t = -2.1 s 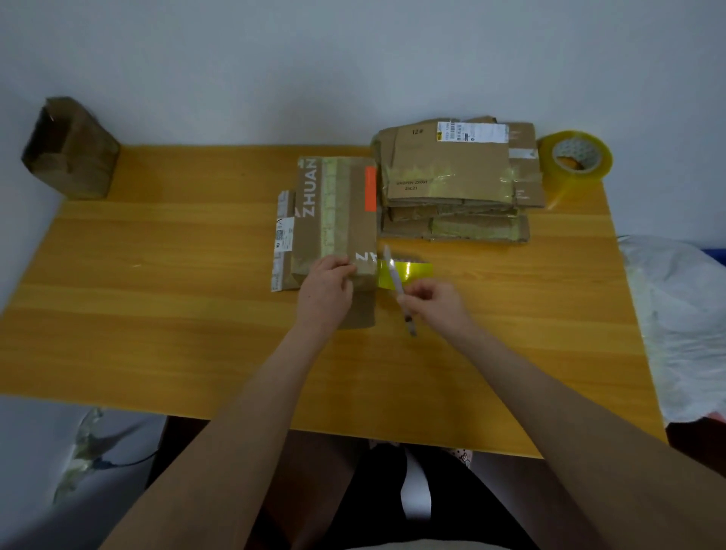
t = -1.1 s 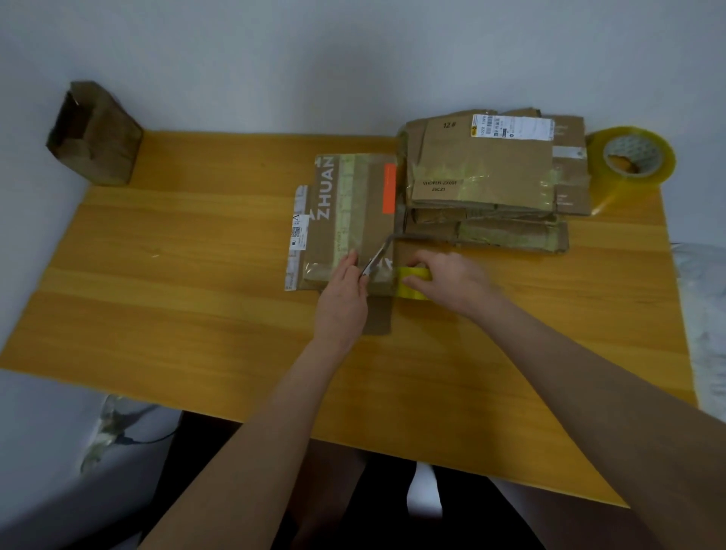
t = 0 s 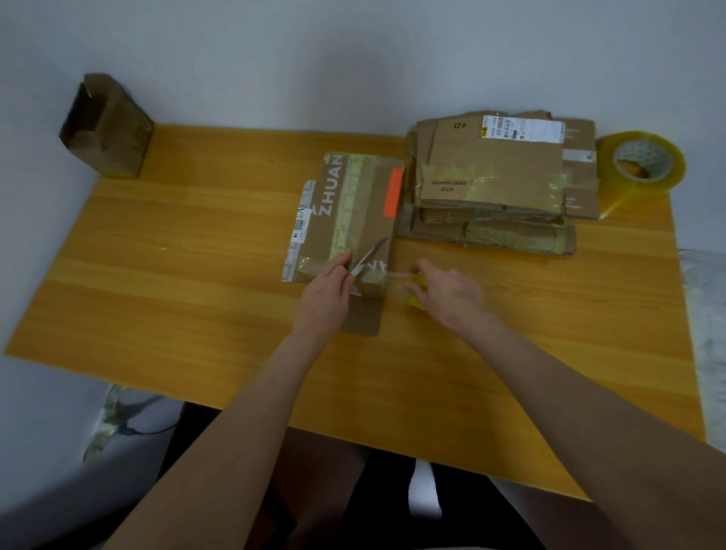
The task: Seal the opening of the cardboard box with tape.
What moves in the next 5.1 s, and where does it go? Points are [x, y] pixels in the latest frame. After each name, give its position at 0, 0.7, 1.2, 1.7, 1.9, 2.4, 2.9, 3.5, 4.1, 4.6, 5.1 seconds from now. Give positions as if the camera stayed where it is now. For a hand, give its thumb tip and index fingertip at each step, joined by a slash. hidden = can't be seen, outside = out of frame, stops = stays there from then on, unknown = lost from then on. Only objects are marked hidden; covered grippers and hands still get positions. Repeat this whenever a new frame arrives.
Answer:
thin roll of yellowish packing tape: [429, 291] [423, 292] [433, 294] [431, 293] [433, 293] [436, 294] [466, 303] [521, 303] [545, 309] [538, 342] [526, 354]
slim silver utility knife: [355, 271] [362, 274] [385, 298] [387, 296] [386, 297] [397, 318] [406, 336] stops
left hand: [351, 276]/[350, 279] [360, 278]/[356, 281] [377, 309]/[380, 279] [373, 308]/[384, 277] [370, 306]/[381, 274] [369, 310]/[375, 312] [433, 290]/[434, 288] [512, 273]/[520, 274] [546, 294]/[537, 291] [394, 298]/[399, 282] [323, 261]/[309, 234]
right hand: [407, 276]/[415, 269] [405, 280]/[407, 266] [418, 272]/[416, 273] [417, 268]/[416, 272] [419, 267]/[418, 271] [432, 264]/[427, 269] [468, 267]/[466, 271] [514, 288]/[530, 271] [545, 309]/[552, 277] [497, 313]/[496, 293] [357, 281]/[392, 252]

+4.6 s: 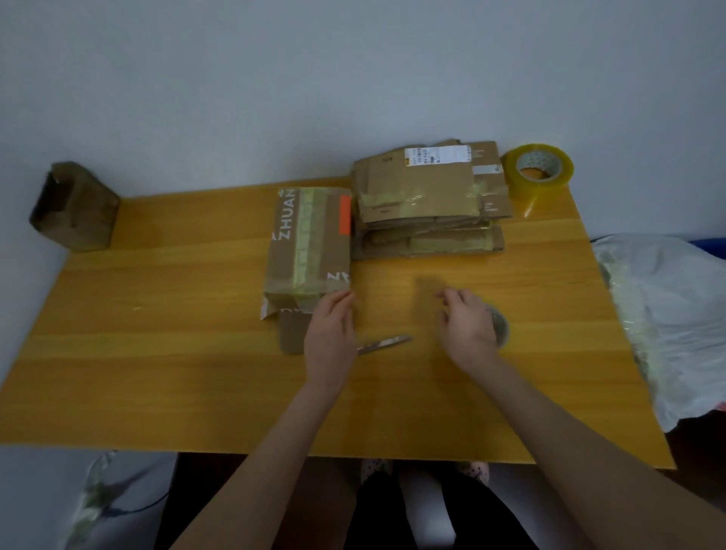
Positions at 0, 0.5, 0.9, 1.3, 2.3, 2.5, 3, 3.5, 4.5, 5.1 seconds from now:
brown ZHUAN cardboard box with orange sticker: [309, 260] [308, 258] [310, 261] [310, 262] [304, 257] [304, 256] [304, 252] [304, 249] [270, 253] [248, 248]
thin roll of yellowish packing tape: [483, 327] [474, 339] stops
left hand: [347, 307]/[350, 293] [284, 288]/[269, 267] [263, 303]/[267, 270] [277, 303]/[263, 271] [293, 303]/[300, 273] [280, 304]/[287, 271] [284, 293]/[264, 257] [276, 269]/[263, 248] [277, 279]/[234, 242] [231, 273]/[200, 266]
right hand: [441, 306]/[439, 290] [317, 300]/[344, 271] [357, 301]/[340, 268] [335, 299]/[337, 275] [329, 304]/[312, 278] [340, 299]/[318, 277] [342, 291]/[328, 273] [331, 292]/[349, 288] [277, 300]/[279, 297] [292, 218]/[313, 220]

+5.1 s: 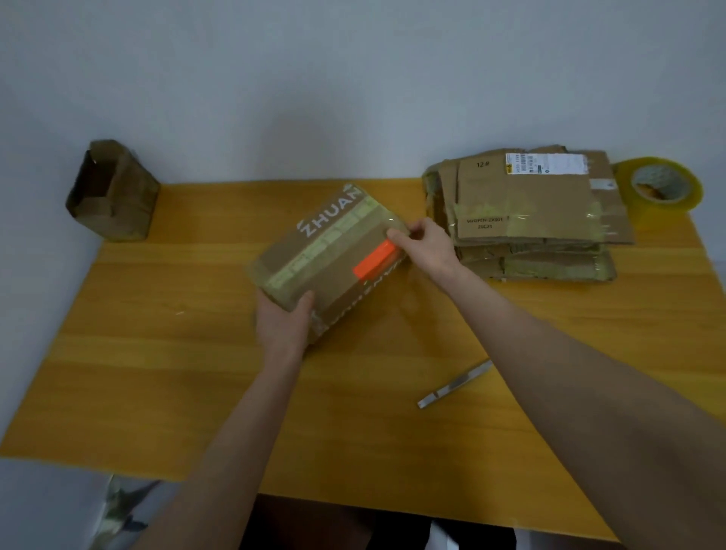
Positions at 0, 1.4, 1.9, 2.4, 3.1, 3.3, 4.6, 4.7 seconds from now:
brown ZHUAN cardboard box with orange sticker: [329, 261] [367, 313] [398, 320] [412, 306] stops
thin roll of yellowish packing tape: [597, 392] [597, 392] [597, 392] [597, 394] [516, 305] [505, 299] [495, 377] [496, 387]
left hand: [310, 290]/[270, 277] [356, 307]/[319, 290] [388, 316]/[353, 292] [396, 299]/[362, 273] [476, 289]/[443, 238] [517, 327]/[495, 244] [346, 321]/[349, 326] [344, 328]/[347, 334]
right hand: [386, 230]/[403, 231] [394, 352]/[413, 336] [433, 328]/[441, 318] [546, 398]/[578, 387] [525, 307]/[529, 284] [507, 284]/[508, 268] [487, 362]/[487, 365] [488, 370]/[490, 378]

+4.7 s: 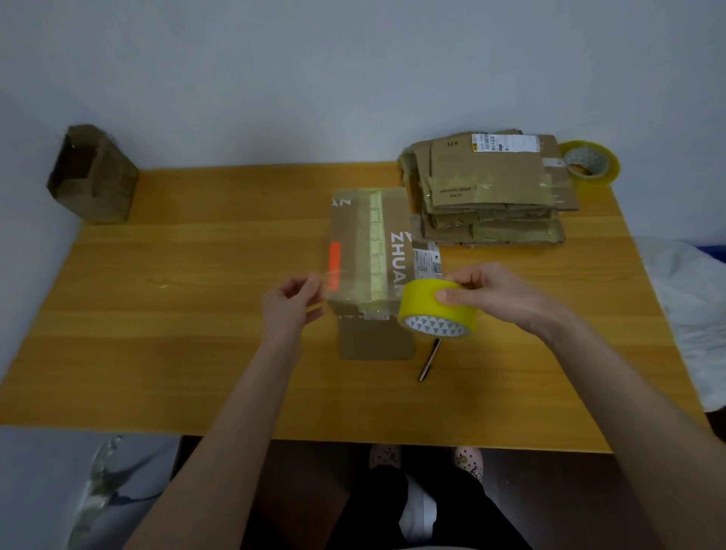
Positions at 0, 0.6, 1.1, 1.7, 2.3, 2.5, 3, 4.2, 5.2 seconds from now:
brown ZHUAN cardboard box with orange sticker: [374, 264] [374, 264] [374, 264] [374, 264] [373, 256] [373, 255] [379, 251] stops
thin roll of yellowish packing tape: [438, 308] [447, 299] [437, 298] [434, 292] [458, 291] [460, 291] [475, 285] [471, 291] [472, 298]
slim silver utility knife: [433, 349] [433, 349] [433, 349] [433, 349] [433, 349] [433, 349] [433, 349] [422, 302] [424, 345]
left hand: [316, 277]/[319, 282] [303, 299]/[307, 300] [315, 303]/[317, 302] [349, 296]/[360, 279] [381, 310]/[396, 267] [381, 309]/[397, 266] [409, 307]/[413, 284] [416, 315]/[416, 296] [414, 343]/[422, 327]
right hand: [432, 297]/[435, 305] [424, 281]/[438, 271] [421, 284]/[430, 281] [414, 284]/[426, 276] [436, 288]/[442, 275] [438, 283]/[445, 269] [451, 269]/[447, 266] [446, 271]/[442, 273] [448, 272]/[448, 273]

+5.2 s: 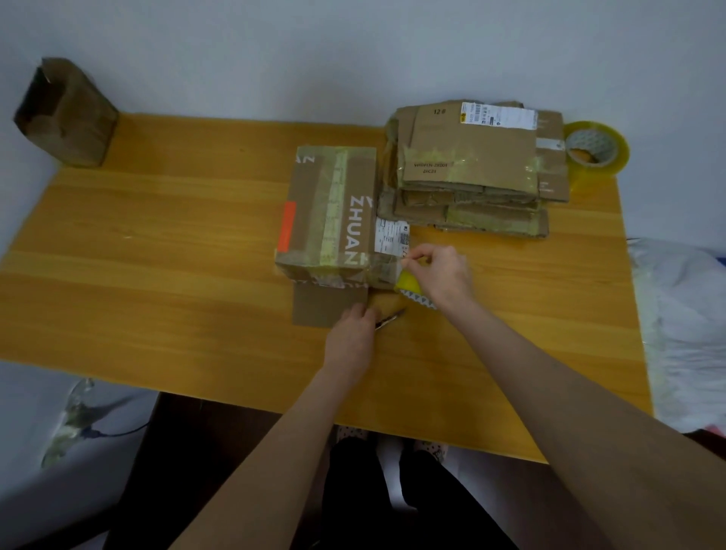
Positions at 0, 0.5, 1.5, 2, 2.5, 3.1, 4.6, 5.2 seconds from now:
thin roll of yellowish packing tape: [420, 286] [424, 290] [432, 282] [470, 292] [445, 296] stops
left hand: [360, 325]/[373, 309] [349, 262]/[356, 237] [420, 258]/[421, 254] [355, 254]/[354, 253] [321, 278]/[324, 251] [298, 263]/[274, 239] [294, 266]/[286, 222] [280, 259]/[268, 224]
right hand: [403, 255]/[404, 256] [414, 267]/[410, 271] [427, 270]/[440, 239] [448, 298]/[442, 286] [332, 282]/[332, 252] [341, 258]/[377, 239] [359, 265]/[362, 248] [360, 266]/[363, 233]

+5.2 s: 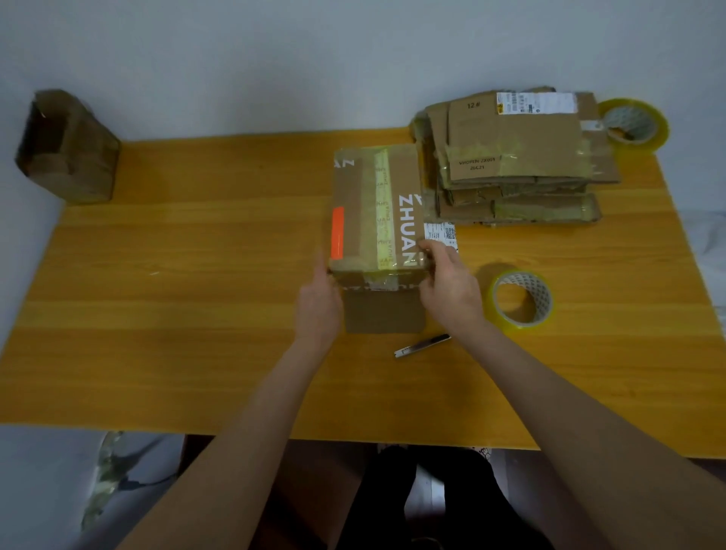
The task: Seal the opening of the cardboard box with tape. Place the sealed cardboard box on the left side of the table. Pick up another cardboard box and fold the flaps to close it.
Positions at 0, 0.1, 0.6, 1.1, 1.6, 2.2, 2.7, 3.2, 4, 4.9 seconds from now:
brown ZHUAN cardboard box with orange sticker: [380, 228] [382, 226] [379, 224] [379, 219] [324, 176] [200, 166] [89, 215] [98, 243] [45, 256] [45, 256]
left hand: [336, 278]/[318, 242] [355, 270]/[324, 240] [341, 231]/[332, 233] [349, 205]/[329, 201] [261, 200]/[257, 164] [36, 166]/[90, 167] outside outside [74, 224]/[71, 195] [461, 200]/[460, 163]
right hand: [424, 275]/[422, 240] [402, 261]/[422, 226] [405, 233]/[411, 237] [398, 215]/[409, 200] [363, 182]/[365, 173] [230, 184]/[236, 175] [103, 163]/[60, 194] [76, 261]/[89, 249] [127, 231]/[143, 202] [519, 212]/[523, 179]

